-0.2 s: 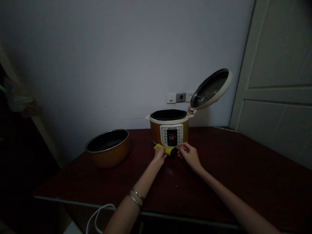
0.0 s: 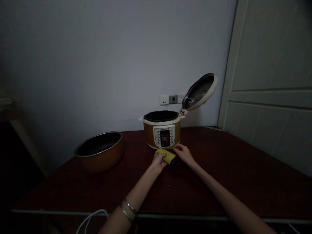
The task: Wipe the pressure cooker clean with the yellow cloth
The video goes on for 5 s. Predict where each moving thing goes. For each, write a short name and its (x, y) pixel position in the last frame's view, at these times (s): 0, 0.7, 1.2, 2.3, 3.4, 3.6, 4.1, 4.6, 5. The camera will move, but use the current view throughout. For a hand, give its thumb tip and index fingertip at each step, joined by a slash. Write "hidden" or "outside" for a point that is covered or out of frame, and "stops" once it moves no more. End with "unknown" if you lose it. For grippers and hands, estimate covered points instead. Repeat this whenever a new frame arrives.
yellow and black cloth: (167, 157) (188, 139) (183, 136) (168, 128) (180, 124) (177, 126) (177, 150) (176, 148) (147, 125)
left hand: (167, 155)/(165, 150) (154, 133)/(155, 138) (153, 137)/(154, 138) (154, 138)/(154, 137) (155, 138)/(154, 137) (155, 138)/(154, 136) (154, 138)/(155, 136) (172, 146)/(176, 134) (141, 124)/(141, 124)
right hand: (172, 147)/(173, 148) (188, 137)/(188, 136) (181, 141)/(183, 137) (171, 132)/(168, 125) (183, 133)/(179, 123) (182, 131)/(177, 123) (181, 153)/(177, 151) (173, 146)/(172, 139) (178, 144)/(178, 139)

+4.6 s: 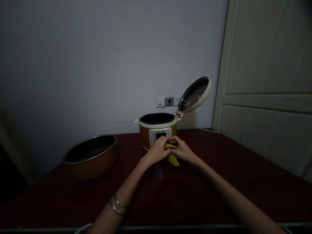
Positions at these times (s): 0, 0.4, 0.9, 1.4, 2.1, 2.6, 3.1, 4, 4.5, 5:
yellow and black cloth: (172, 152) (142, 128) (144, 128) (148, 149) (151, 155) (149, 156) (158, 157) (159, 156) (171, 154) (158, 133)
left hand: (168, 150)/(173, 137) (136, 128)/(136, 127) (147, 137)/(145, 132) (151, 153)/(150, 153) (154, 155)/(151, 152) (145, 152)/(142, 152) (155, 154)/(151, 152) (153, 153)/(150, 152) (165, 154)/(164, 152) (145, 146)/(145, 145)
right hand: (169, 150)/(168, 143) (174, 148)/(175, 142) (177, 152)/(176, 147) (174, 154)/(171, 149) (165, 156)/(165, 157) (153, 154)/(155, 154) unknown

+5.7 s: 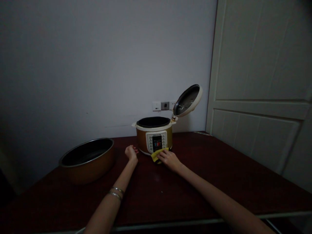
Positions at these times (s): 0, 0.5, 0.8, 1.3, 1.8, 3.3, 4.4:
yellow and black cloth: (159, 155) (153, 135) (154, 145) (151, 145) (150, 154) (165, 154) (162, 165)
left hand: (133, 147)/(133, 146) (136, 151)/(137, 151) (137, 151)/(137, 151) (137, 151)/(137, 151) (137, 151)/(138, 151) (138, 152)/(139, 152) (131, 150)/(132, 150)
right hand: (160, 159)/(157, 157) (156, 137)/(152, 134) (155, 150)/(151, 147) (152, 150)/(149, 147) (152, 156)/(147, 154) (168, 157)/(163, 156) (163, 169)/(159, 161)

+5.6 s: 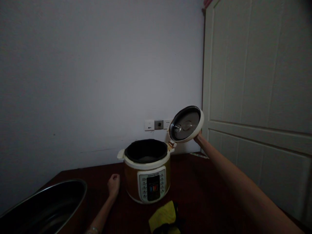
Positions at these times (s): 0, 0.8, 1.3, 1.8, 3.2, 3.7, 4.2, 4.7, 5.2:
yellow and black cloth: (164, 218) (164, 218) (164, 218) (164, 218) (164, 218) (164, 218) (164, 218) (162, 219) (160, 228)
pressure cooker lid: (186, 124) (176, 123) (170, 122) (157, 130) (146, 149) stops

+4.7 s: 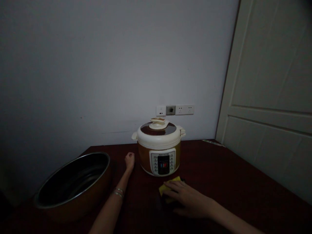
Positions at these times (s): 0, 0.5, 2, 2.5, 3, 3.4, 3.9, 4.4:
yellow and black cloth: (170, 189) (168, 195) (171, 124) (168, 138) (171, 123) (171, 121) (163, 142) (171, 137)
left hand: (133, 154)/(135, 155) (132, 154)/(134, 155) (144, 134)/(148, 131) stops
right hand: (179, 216)/(161, 192) (177, 198)/(166, 193) (170, 123)/(168, 122) (170, 143)/(164, 133) (170, 123)/(167, 122) (169, 122)/(171, 123) (163, 145)/(158, 135) (173, 141)/(169, 131)

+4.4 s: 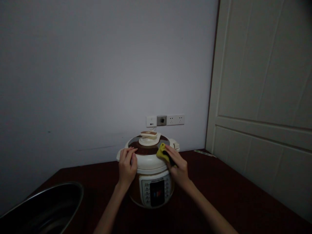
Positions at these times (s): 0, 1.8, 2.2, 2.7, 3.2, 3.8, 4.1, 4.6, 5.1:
yellow and black cloth: (164, 154) (163, 132) (164, 136) (159, 156) (157, 152) (168, 142) (158, 150) (166, 156) (161, 149)
left hand: (133, 154)/(138, 150) (133, 154)/(137, 150) (133, 154)/(137, 150) (133, 154)/(137, 150) (133, 154)/(137, 150) (133, 154)/(137, 150) (133, 154)/(137, 150) (153, 151)/(158, 148) (178, 160)/(172, 146)
right hand: (168, 160)/(163, 149) (162, 131)/(164, 134) (164, 137)/(162, 135) (166, 167)/(159, 150) (164, 160)/(158, 146) (170, 145)/(166, 137) (161, 160)/(155, 146) (176, 147)/(167, 137) (186, 140)/(179, 139)

